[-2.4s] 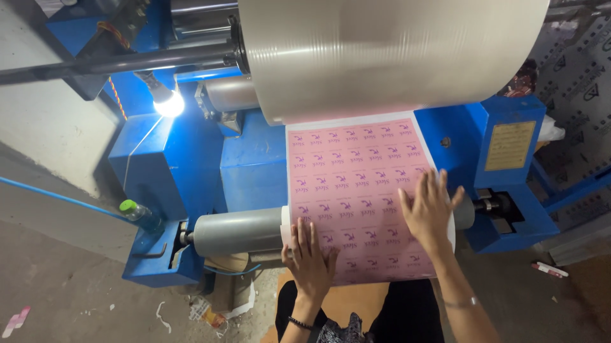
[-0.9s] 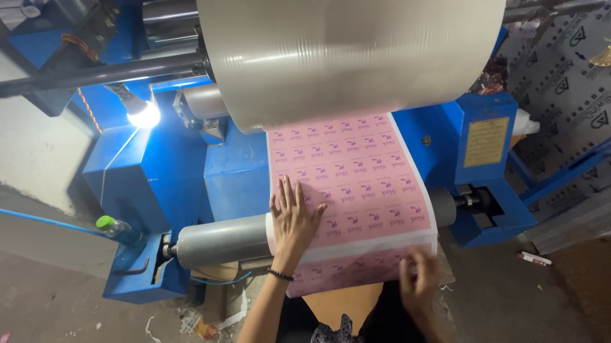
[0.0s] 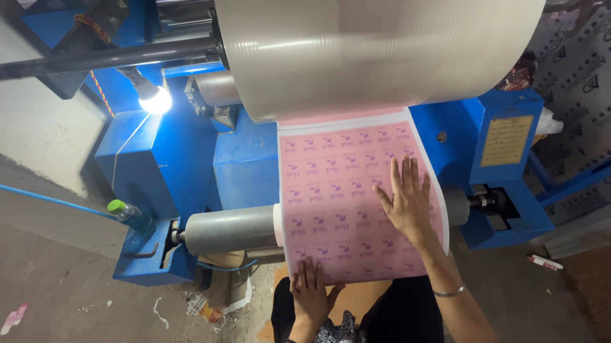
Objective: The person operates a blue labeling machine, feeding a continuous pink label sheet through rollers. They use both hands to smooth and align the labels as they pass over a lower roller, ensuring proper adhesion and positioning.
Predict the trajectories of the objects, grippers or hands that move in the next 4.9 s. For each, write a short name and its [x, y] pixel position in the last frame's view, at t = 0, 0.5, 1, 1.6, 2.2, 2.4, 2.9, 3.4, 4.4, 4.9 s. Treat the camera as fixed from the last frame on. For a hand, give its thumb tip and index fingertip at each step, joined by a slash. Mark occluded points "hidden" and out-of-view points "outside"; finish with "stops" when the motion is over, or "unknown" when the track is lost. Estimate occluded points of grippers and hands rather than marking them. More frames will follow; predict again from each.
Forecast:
left hand: [343, 287]/[316, 264] [329, 286]/[305, 264] [335, 189]/[310, 164] [346, 254]/[327, 228] [346, 303]/[326, 281] [333, 270]/[310, 248] [338, 195]/[307, 173] [347, 253]/[316, 226] [335, 212]/[315, 190] [383, 238]/[365, 209]
right hand: [374, 189]/[394, 158] [386, 239]/[402, 213] [385, 278]/[400, 262] [426, 227]/[432, 215] [397, 219]/[410, 196] [399, 238]/[414, 216] [403, 280]/[412, 263] [413, 230]/[433, 211] [341, 266]/[356, 241] [399, 265]/[409, 251]

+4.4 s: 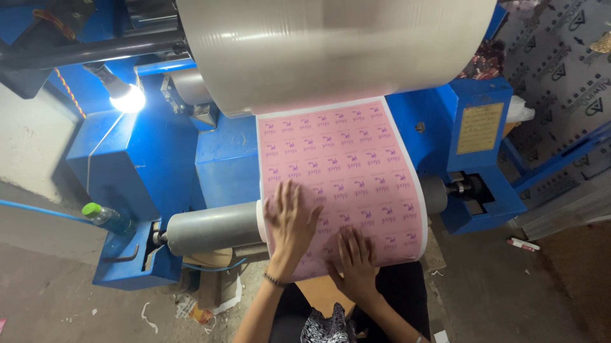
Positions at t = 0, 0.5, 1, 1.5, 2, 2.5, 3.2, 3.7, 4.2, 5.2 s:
left hand: [320, 207]/[298, 186] [369, 230]/[349, 202] [368, 277]/[359, 252] [300, 235]/[289, 220] [353, 201]/[333, 177] [362, 257]/[344, 229] [329, 263]/[311, 242] [337, 182]/[316, 163] [345, 258]/[330, 237] [353, 250]/[328, 220]
right hand: [329, 261]/[342, 235] [386, 255]/[394, 240] [325, 183]/[340, 158] [318, 242]/[331, 213] [350, 276]/[351, 257] [364, 175]/[372, 161] [330, 246]/[336, 220] [343, 273]/[344, 253] [366, 218]/[374, 192] [381, 286]/[384, 268]

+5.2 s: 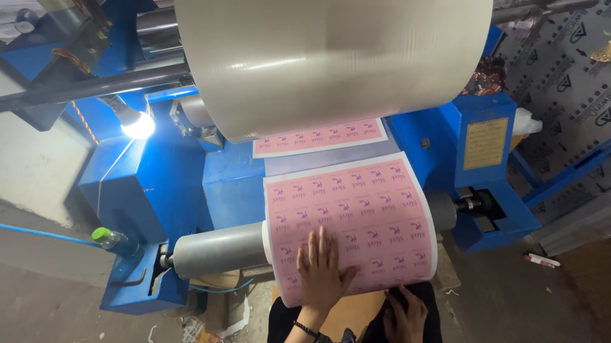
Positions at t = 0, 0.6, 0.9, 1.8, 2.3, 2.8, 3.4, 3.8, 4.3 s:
left hand: [357, 268]/[331, 237] [355, 301]/[342, 282] [356, 323]/[342, 297] [353, 267]/[327, 238] [359, 296]/[340, 277] [355, 329]/[339, 301] [359, 233]/[329, 203] [364, 277]/[338, 247] [360, 304]/[346, 283]
right hand: [387, 305]/[389, 287] [347, 216]/[356, 192] [352, 246]/[359, 220] [375, 301]/[377, 287] [349, 201]/[361, 178] [363, 253]/[370, 228] [371, 289]/[379, 276] [367, 204]/[381, 180] [357, 231]/[365, 205]

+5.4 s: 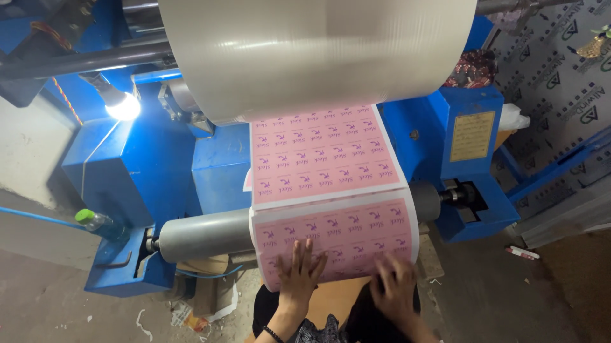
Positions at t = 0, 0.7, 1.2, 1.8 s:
left hand: [316, 290]/[325, 253] [292, 281]/[287, 222] [301, 295]/[303, 273] [312, 280]/[298, 240]
right hand: [374, 276]/[378, 258] [391, 250]/[367, 204] [380, 275]/[380, 259] [382, 260]/[383, 211]

